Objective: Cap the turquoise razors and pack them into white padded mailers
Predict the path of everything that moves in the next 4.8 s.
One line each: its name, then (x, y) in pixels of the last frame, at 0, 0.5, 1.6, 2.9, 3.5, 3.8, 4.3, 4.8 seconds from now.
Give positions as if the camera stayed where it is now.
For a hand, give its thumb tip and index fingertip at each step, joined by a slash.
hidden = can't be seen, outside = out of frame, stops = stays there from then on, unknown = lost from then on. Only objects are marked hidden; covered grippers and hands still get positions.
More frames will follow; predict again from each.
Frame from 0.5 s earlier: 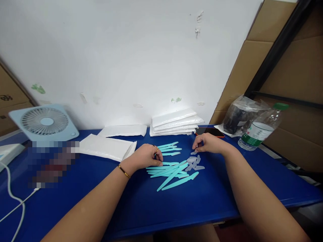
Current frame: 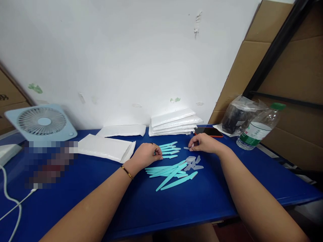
turquoise razor: hidden hidden (172, 167) (167, 145) (165, 146) (165, 146) hidden hidden
turquoise razor: hidden hidden hidden hidden (170, 166) (171, 162) (168, 157) (169, 156)
clear razor cap: (187, 148) (179, 154) (177, 154) (177, 154) (177, 154) (177, 154) hidden hidden
clear razor cap: hidden hidden (186, 148) (180, 144) hidden hidden hidden hidden
clear razor cap: hidden hidden (190, 156) (190, 156) (189, 151) (189, 155) (180, 154) (178, 155)
left hand: (162, 158)/(161, 158) (164, 157)/(162, 157) (176, 175)/(172, 168) (163, 148)/(163, 151) (172, 173)/(170, 171) (169, 163)/(166, 166) (166, 157)/(164, 158) (168, 164)/(164, 165)
right hand: (191, 151)/(190, 149) (179, 155)/(179, 155) (190, 152)/(192, 149) (180, 142)/(180, 145) (190, 154)/(191, 152) (194, 156)/(192, 155) (180, 155)/(179, 154) (189, 162)/(188, 160)

